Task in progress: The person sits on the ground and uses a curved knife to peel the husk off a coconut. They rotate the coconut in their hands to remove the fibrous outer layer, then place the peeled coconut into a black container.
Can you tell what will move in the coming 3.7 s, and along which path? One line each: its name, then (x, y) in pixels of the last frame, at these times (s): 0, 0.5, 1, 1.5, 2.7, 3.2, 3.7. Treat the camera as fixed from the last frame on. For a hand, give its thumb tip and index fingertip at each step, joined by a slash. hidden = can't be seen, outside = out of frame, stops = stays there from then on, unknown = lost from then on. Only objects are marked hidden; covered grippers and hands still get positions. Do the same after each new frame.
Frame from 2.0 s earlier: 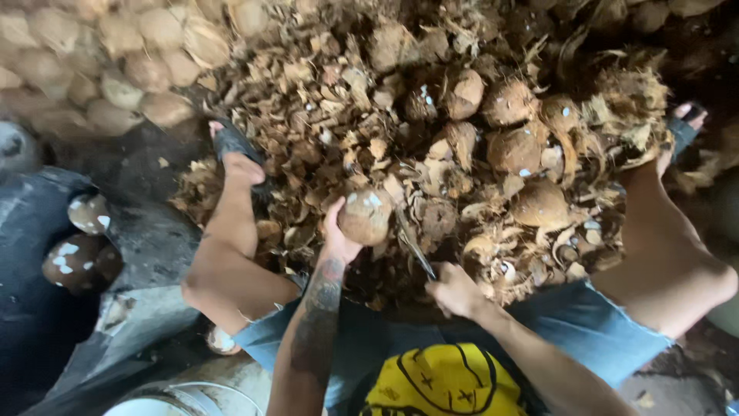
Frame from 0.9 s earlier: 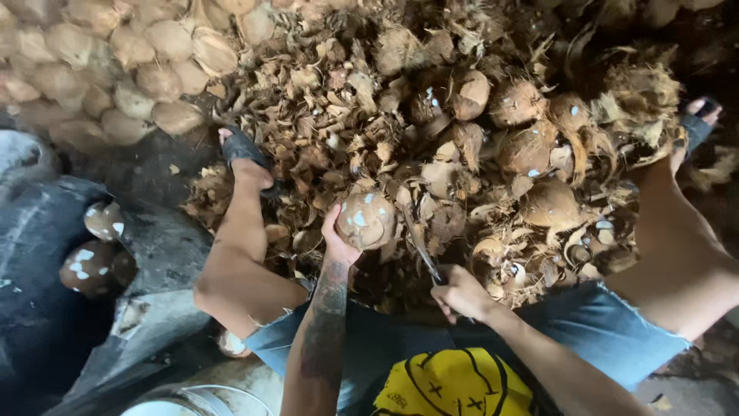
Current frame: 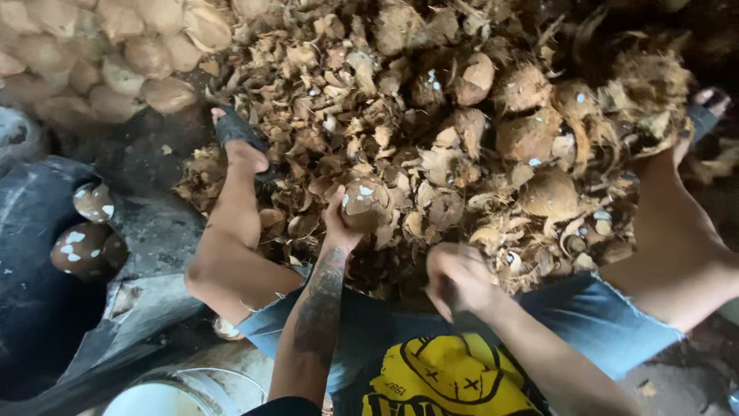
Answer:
peeled brown coconut with white spots: (365, 206) (368, 216) (372, 217) (359, 205) (368, 211) (374, 219) (371, 214)
curved knife: (464, 318) (509, 345) (492, 228) (433, 234) (433, 236) (423, 250) (415, 243)
left hand: (340, 192)/(359, 192) (347, 200)/(365, 203) (348, 200)/(366, 203) (324, 198)/(349, 191) (348, 198)/(362, 193) (357, 200)/(365, 198) (356, 200)/(367, 197)
right hand: (422, 290)/(428, 289) (441, 286)/(440, 296) (446, 284)/(452, 293) (433, 280)/(433, 285) (436, 278)/(445, 299) (428, 289)/(441, 314) (426, 297)/(432, 306)

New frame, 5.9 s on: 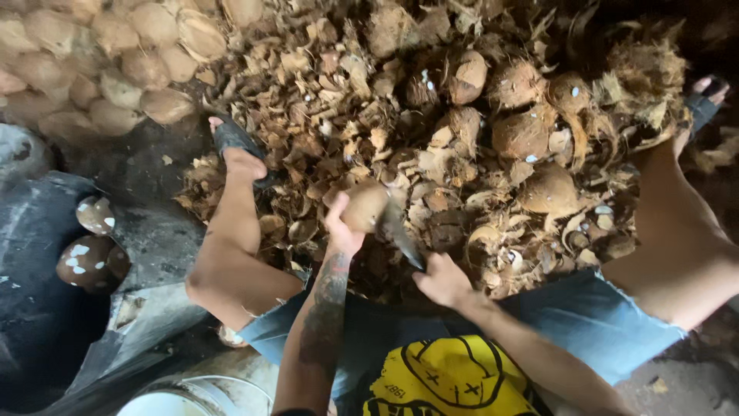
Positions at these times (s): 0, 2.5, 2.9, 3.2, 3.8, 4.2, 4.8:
peeled brown coconut with white spots: (365, 208) (366, 213) (346, 217) (363, 216) (352, 206) (358, 211) (363, 212)
curved knife: (401, 235) (397, 242) (487, 231) (429, 299) (383, 242) (387, 276) (416, 236)
left hand: (345, 196)/(354, 193) (345, 197)/(368, 196) (327, 200)/(371, 188) (345, 196)/(361, 201) (328, 193)/(350, 192) (333, 193)/(350, 194) (351, 191)/(354, 192)
right hand: (415, 286)/(422, 291) (419, 278)/(413, 267) (441, 313)/(461, 300) (434, 289)/(438, 296) (416, 290)/(412, 282) (408, 291)/(416, 291) (429, 291)/(433, 282)

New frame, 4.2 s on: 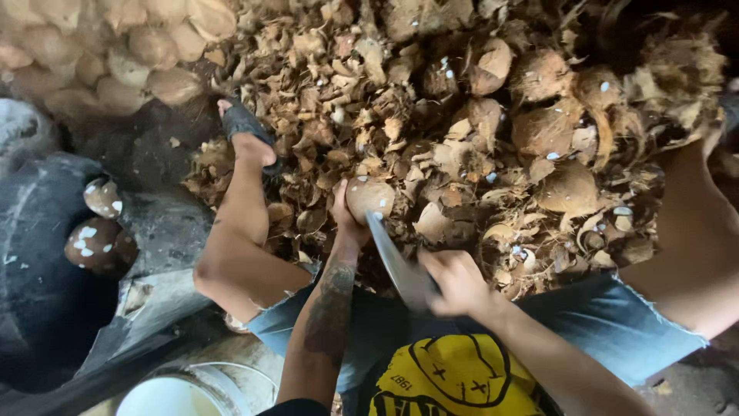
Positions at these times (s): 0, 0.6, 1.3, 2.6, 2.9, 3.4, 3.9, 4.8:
peeled brown coconut with white spots: (369, 200) (376, 201) (367, 199) (378, 203) (378, 205) (376, 197) (379, 216) (378, 213)
curved knife: (400, 268) (429, 229) (438, 213) (422, 230) (408, 238) (426, 221) (449, 230) (460, 213)
left hand: (345, 180)/(362, 182) (364, 180)/(367, 180) (336, 182)/(363, 178) (360, 174)/(374, 184) (359, 174)/(371, 187) (356, 176)/(373, 186) (354, 177)/(380, 179) (357, 182)/(382, 186)
right hand: (420, 284)/(429, 285) (442, 286)/(445, 276) (444, 270)/(455, 266) (439, 286)/(447, 280) (442, 288)/(442, 274) (437, 275)/(445, 273) (456, 271)/(465, 267) (470, 264)/(472, 264)

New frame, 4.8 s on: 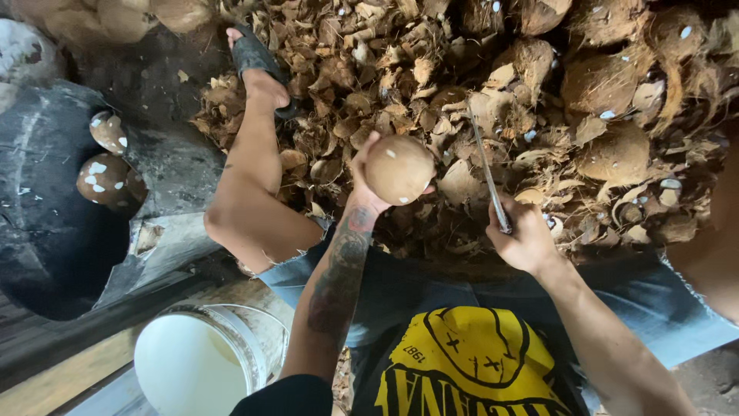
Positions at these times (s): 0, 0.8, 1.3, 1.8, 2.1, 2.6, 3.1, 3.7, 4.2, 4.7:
peeled brown coconut with white spots: (398, 170) (403, 175) (409, 170) (410, 164) (405, 164) (404, 159) (409, 163) (460, 146) (391, 101) (121, 143)
curved knife: (488, 176) (492, 168) (543, 273) (435, 223) (480, 179) (488, 145) (473, 140) hidden hidden hidden
left hand: (378, 135)/(404, 141) (377, 135)/(406, 135) (390, 140)/(408, 148) (409, 120)/(399, 139) (411, 123)/(404, 130) (401, 125)/(401, 135) (406, 129)/(402, 137) (274, 125)/(299, 127) (106, 260)/(118, 269) (128, 276)/(151, 278)
right hand: (492, 231)/(494, 232) (489, 233)/(496, 228) (496, 274)/(496, 275) (471, 260)/(470, 237) (488, 235)/(491, 213) (471, 196)/(492, 175) (454, 178)/(472, 158) (481, 118)/(464, 127) (392, 72)/(392, 82) (85, 124)/(107, 124)

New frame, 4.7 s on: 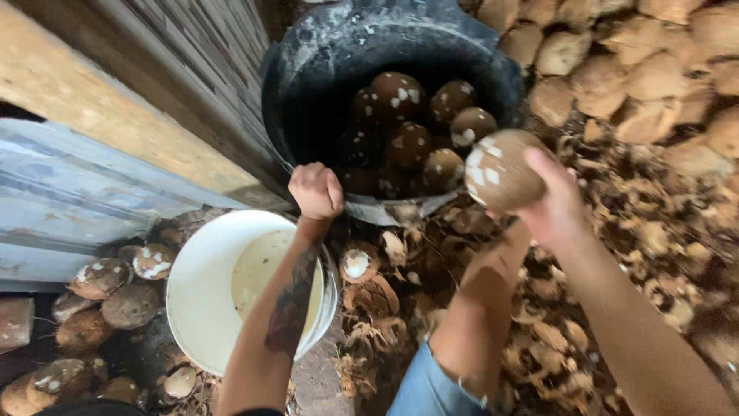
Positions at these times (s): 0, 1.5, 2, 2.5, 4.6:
left hand: (335, 180)/(330, 192) (289, 189)/(282, 189) unknown
right hand: (530, 147)/(516, 148) (432, 111)/(420, 65) (653, 359)/(709, 335) outside unknown

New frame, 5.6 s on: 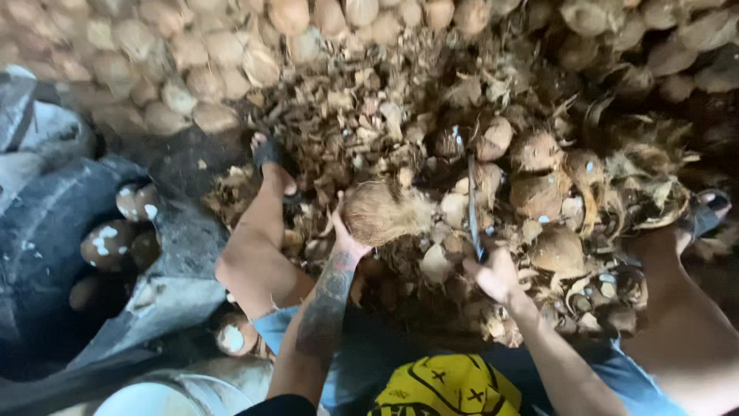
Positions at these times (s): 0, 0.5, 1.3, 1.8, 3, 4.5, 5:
curved knife: (475, 216) (423, 245) (521, 240) (467, 221) (448, 277) stops
hairy coconut with fibrous husk: (375, 213) (388, 217) (398, 218) (390, 220) (413, 249) (454, 224) (427, 230)
left hand: (343, 198)/(374, 196) (369, 206)/(378, 205) (370, 217)/(381, 223) (364, 214)/(383, 216) (431, 212)/(440, 204) (457, 241)/(445, 210) (447, 254)/(433, 201)
right hand: (465, 270)/(467, 271) (429, 290)/(438, 311) (449, 288)/(452, 306) (451, 272)/(453, 293) (438, 195)/(429, 235) (549, 107)/(549, 106) (469, 219)/(453, 204)

